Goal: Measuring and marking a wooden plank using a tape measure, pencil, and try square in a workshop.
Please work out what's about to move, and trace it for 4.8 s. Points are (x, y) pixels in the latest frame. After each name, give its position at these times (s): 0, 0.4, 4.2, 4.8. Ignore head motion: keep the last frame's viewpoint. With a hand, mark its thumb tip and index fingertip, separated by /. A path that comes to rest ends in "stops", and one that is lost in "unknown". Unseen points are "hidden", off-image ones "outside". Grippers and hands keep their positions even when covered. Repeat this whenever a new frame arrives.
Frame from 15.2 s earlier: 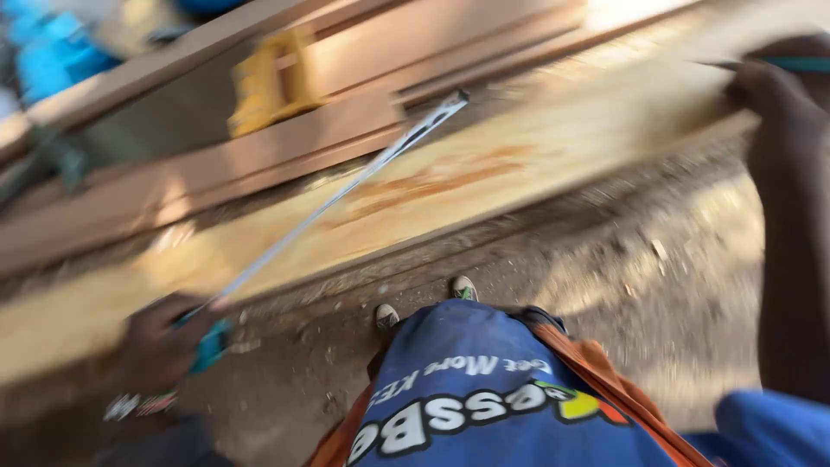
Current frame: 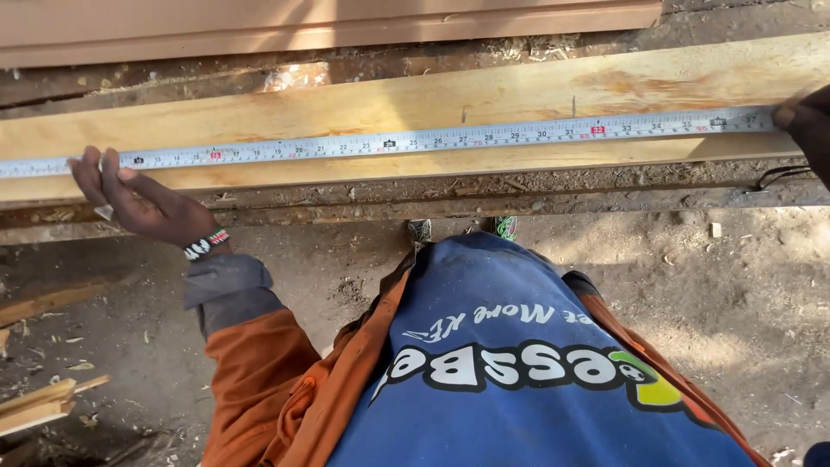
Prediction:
teal tape measure: (768, 119) outside (444, 189) outside
left hand: (124, 172)/(118, 149) (473, 165)/(456, 133) (427, 169)/(393, 142) (729, 258)/(727, 226)

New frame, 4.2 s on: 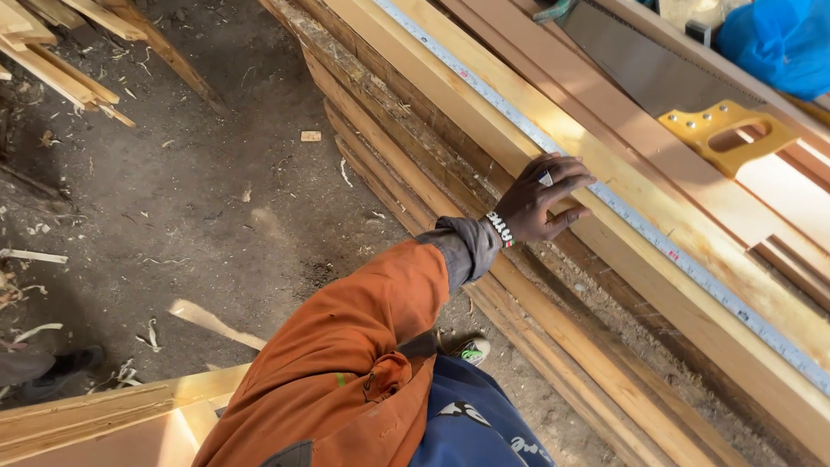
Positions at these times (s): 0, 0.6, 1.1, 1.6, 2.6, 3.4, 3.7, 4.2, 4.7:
teal tape measure: (622, 211) outside outside outside outside stops
left hand: (593, 210)/(599, 177) (749, 407)/(757, 392) outside outside outside outside outside outside outside

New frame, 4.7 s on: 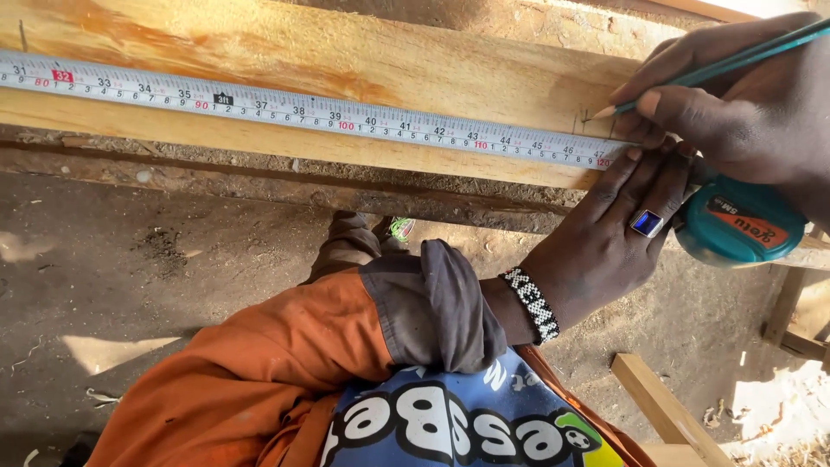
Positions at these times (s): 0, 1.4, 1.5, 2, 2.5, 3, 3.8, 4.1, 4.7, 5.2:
teal tape measure: (741, 223) (741, 223) (741, 223) (759, 215) (775, 203) (779, 230) (743, 252) outside outside outside
teal pencil: (726, 66) (726, 43) (765, 59) (783, 205) (750, 177) (782, 212) outside (812, 179) outside (696, 388)
left hand: (674, 218)/(690, 168) (670, 221)/(703, 163) (668, 220)/(703, 165) (684, 214)/(718, 161) (669, 221)/(723, 176) (526, 331)/(543, 319) (329, 289)/(346, 271) outside outside unknown
right hand: (635, 85)/(621, 83) (695, 64)/(659, 61) (735, 70)/(695, 56) (719, 204)/(732, 170) (740, 166)/(732, 164) (736, 206)/(732, 193) (828, 180)/(788, 192) outside outside (764, 341)/(724, 320)

